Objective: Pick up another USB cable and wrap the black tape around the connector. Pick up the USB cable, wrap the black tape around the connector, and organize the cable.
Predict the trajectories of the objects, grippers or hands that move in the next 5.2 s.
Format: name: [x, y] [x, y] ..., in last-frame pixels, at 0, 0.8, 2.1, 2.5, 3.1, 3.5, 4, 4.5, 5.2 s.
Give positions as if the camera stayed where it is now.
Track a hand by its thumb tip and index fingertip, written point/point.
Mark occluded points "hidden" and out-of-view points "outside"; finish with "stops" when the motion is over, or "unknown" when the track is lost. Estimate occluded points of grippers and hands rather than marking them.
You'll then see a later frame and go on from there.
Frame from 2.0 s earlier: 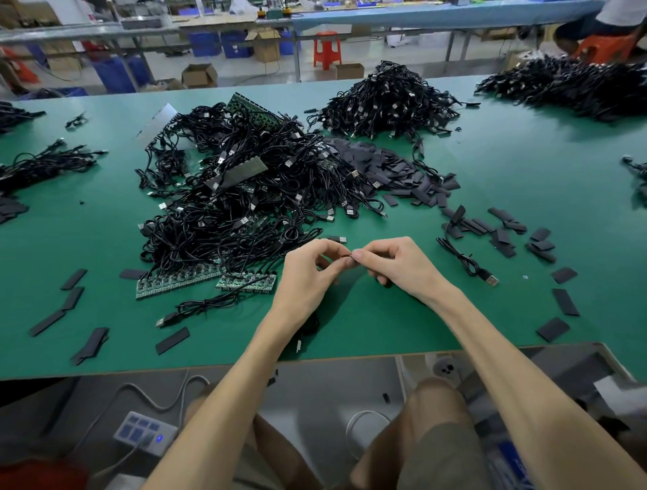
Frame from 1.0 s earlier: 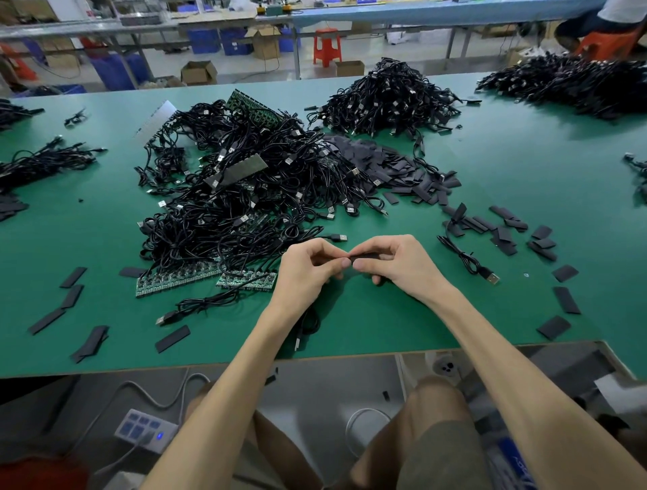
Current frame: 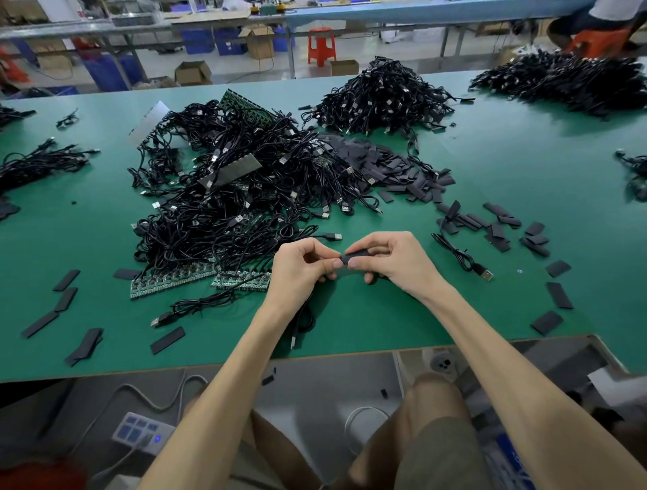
bundled black USB cable: [301, 322] [307, 313] [346, 275] [407, 237] [461, 260] stops
flat black sleeve: [355, 257] [363, 242] [318, 193] hidden hidden hidden hidden hidden hidden
short green circuit board panel with cables: [242, 280] [242, 280] [242, 280] [242, 280] [242, 280] [246, 280] [310, 261] [331, 258] [329, 262]
left hand: [339, 265]/[335, 262] [344, 252]/[342, 252] [338, 249]/[331, 236] [397, 213]/[393, 205] [406, 230]/[421, 215] [267, 298]/[264, 263] [304, 254]/[304, 254] [336, 263]/[329, 260] [337, 266]/[328, 265]
right hand: [351, 263]/[351, 253] [374, 231]/[366, 232] [346, 249]/[346, 257] [356, 254]/[355, 258] [365, 258]/[362, 242] [352, 251]/[350, 250] [341, 268]/[338, 249] [348, 260]/[355, 262] [347, 264]/[357, 268]

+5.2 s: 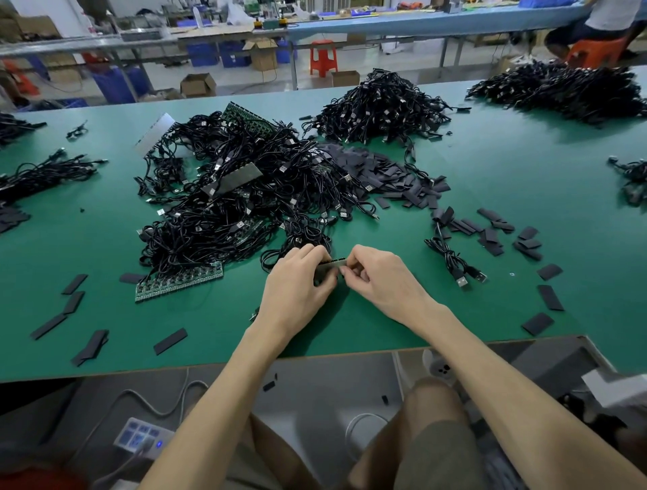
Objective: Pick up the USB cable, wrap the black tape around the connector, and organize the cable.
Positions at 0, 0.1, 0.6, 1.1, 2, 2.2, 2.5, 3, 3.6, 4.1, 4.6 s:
short green circuit board panel with cables: [326, 266] [326, 266] [329, 266] [328, 270] [292, 278] [271, 278] [238, 278] [245, 278] stops
bundled black USB cable: hidden hidden [264, 314] [341, 255] [352, 272] [347, 273] [341, 275] [344, 258] [327, 257] stops
left hand: [334, 269]/[324, 269] [334, 269]/[325, 270] [335, 267]/[326, 271] [336, 276]/[331, 252] [281, 287]/[298, 272] [276, 279]/[293, 265] [282, 267]/[294, 256] [352, 254]/[363, 260] [327, 240]/[341, 248] stops
right hand: [343, 268]/[353, 272] [342, 268]/[354, 272] [345, 268]/[357, 273] [352, 251]/[363, 261] [401, 222]/[397, 228] [396, 223]/[393, 230] [386, 225]/[384, 234] [378, 228]/[375, 240] [364, 243]/[356, 245] [364, 247]/[356, 248] [357, 248]/[359, 238]

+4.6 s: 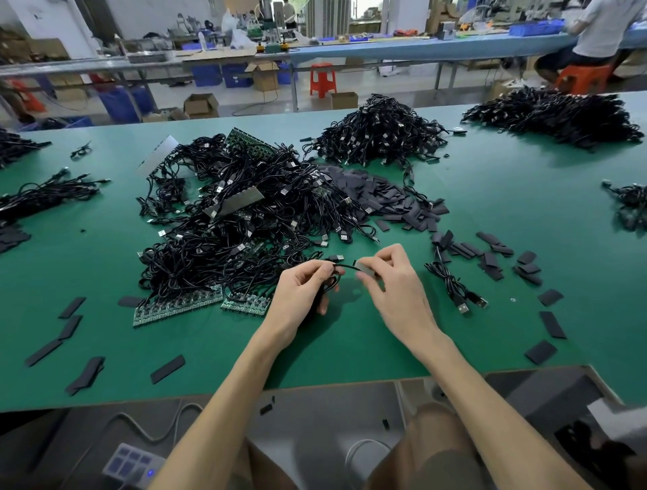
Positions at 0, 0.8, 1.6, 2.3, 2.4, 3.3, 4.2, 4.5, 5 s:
bundled black USB cable: [328, 284] [341, 291] [335, 304] [322, 319] [321, 320] [313, 324] [315, 324] [314, 325] [311, 333]
flat black sleeve: [382, 224] [382, 224] [382, 224] [382, 224] [382, 224] hidden [383, 272] stops
left hand: [328, 262]/[341, 271] [344, 273]/[356, 281] [367, 263]/[361, 289] [355, 268]/[356, 290] [353, 271]/[354, 289] [331, 256]/[340, 279] [333, 259]/[342, 281] [336, 260]/[344, 281] [342, 268]/[342, 287]
right hand: [358, 273]/[360, 263] [379, 262]/[375, 257] [369, 267]/[363, 261] [363, 273]/[361, 272] [362, 272]/[359, 270] [366, 240]/[382, 235] [382, 271]/[389, 270] [377, 269]/[380, 270] [373, 275]/[370, 264]

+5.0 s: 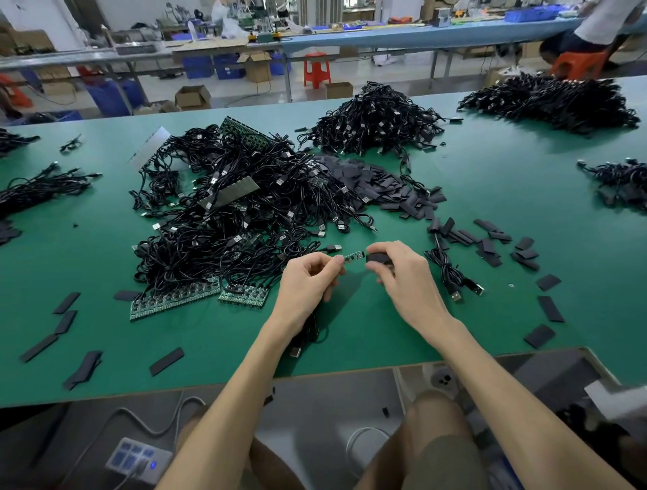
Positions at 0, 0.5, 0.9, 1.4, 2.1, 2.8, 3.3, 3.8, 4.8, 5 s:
flat black sleeve: [379, 259] [383, 257] [382, 257] [382, 258] [376, 266] [368, 274] [364, 278] stops
left hand: [339, 256]/[340, 276] [341, 257]/[342, 278] [342, 258]/[349, 273] [340, 259]/[345, 277] [341, 259]/[344, 278] [350, 267]/[349, 285] [351, 272]/[348, 289] [351, 271]/[349, 289] stops
right hand: [371, 263]/[368, 252] [376, 263]/[371, 253] [377, 261]/[372, 253] [374, 265]/[370, 256] [367, 273]/[362, 262] [358, 277]/[357, 270] stops

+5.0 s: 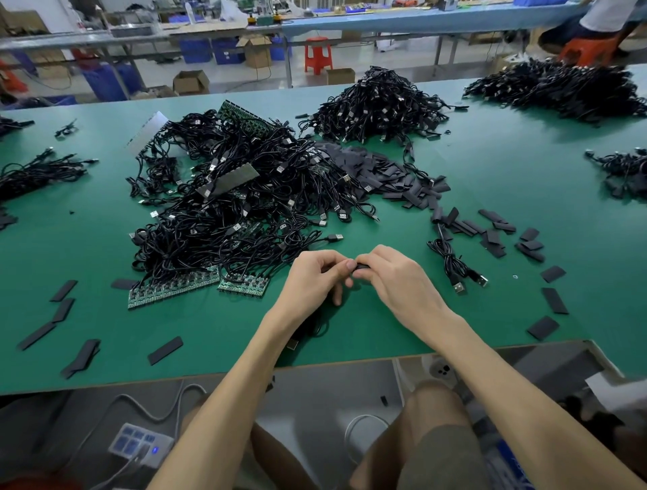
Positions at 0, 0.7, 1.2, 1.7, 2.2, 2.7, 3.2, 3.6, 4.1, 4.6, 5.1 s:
bundled black USB cable: [310, 321] [310, 320] [309, 321] [308, 321] [310, 320] [311, 320] [329, 305] [330, 307] [334, 275] [452, 252] [443, 253]
flat black sleeve: [362, 267] [365, 265] [368, 262] [366, 259] [360, 254] [362, 257] [378, 244] [370, 247] [369, 205] hidden hidden
left hand: [353, 260]/[354, 276] [355, 259]/[348, 275] [349, 261]/[347, 273] [346, 261]/[346, 270] [344, 257]/[342, 267] [347, 260]/[345, 270] [349, 253]/[352, 265] [348, 266]/[352, 278] [347, 237]/[356, 245] [441, 216]/[435, 228] [318, 253]/[327, 245]
right hand: [358, 269]/[360, 260] [358, 269]/[361, 262] [357, 268]/[359, 255] [361, 263]/[364, 255] [375, 251]/[370, 249] [375, 251]/[372, 255] [391, 238]/[387, 244] [382, 243]/[380, 246] [373, 250]/[369, 249] [366, 278]/[368, 271] [353, 275]/[353, 267]

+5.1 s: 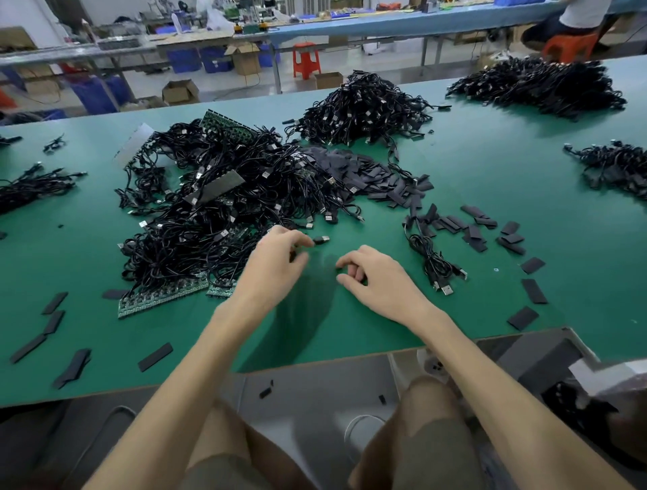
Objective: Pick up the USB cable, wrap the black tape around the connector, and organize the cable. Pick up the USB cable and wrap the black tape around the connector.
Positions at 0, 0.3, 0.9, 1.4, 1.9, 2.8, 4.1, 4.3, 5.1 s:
short green circuit board panel with cables: [224, 290] [233, 289] [323, 266] [327, 270] [326, 272] hidden [247, 278] stops
bundled black USB cable: hidden hidden hidden hidden hidden [326, 240] [357, 261] [354, 260] [322, 255]
left hand: [304, 255]/[312, 246] [253, 304]/[254, 269] [322, 270]/[322, 269] [334, 269]/[330, 264] [335, 268]/[323, 270] [283, 268]/[280, 268] [353, 267]/[355, 279] [353, 265]/[343, 285] [323, 254]/[323, 264]
right hand: [339, 275]/[339, 268] [340, 274]/[337, 267] [337, 269]/[334, 247] [343, 268]/[344, 264] [345, 271]/[350, 272] [363, 239]/[366, 243] [376, 239]/[373, 238] [371, 240]/[371, 239] [344, 258]/[352, 237]

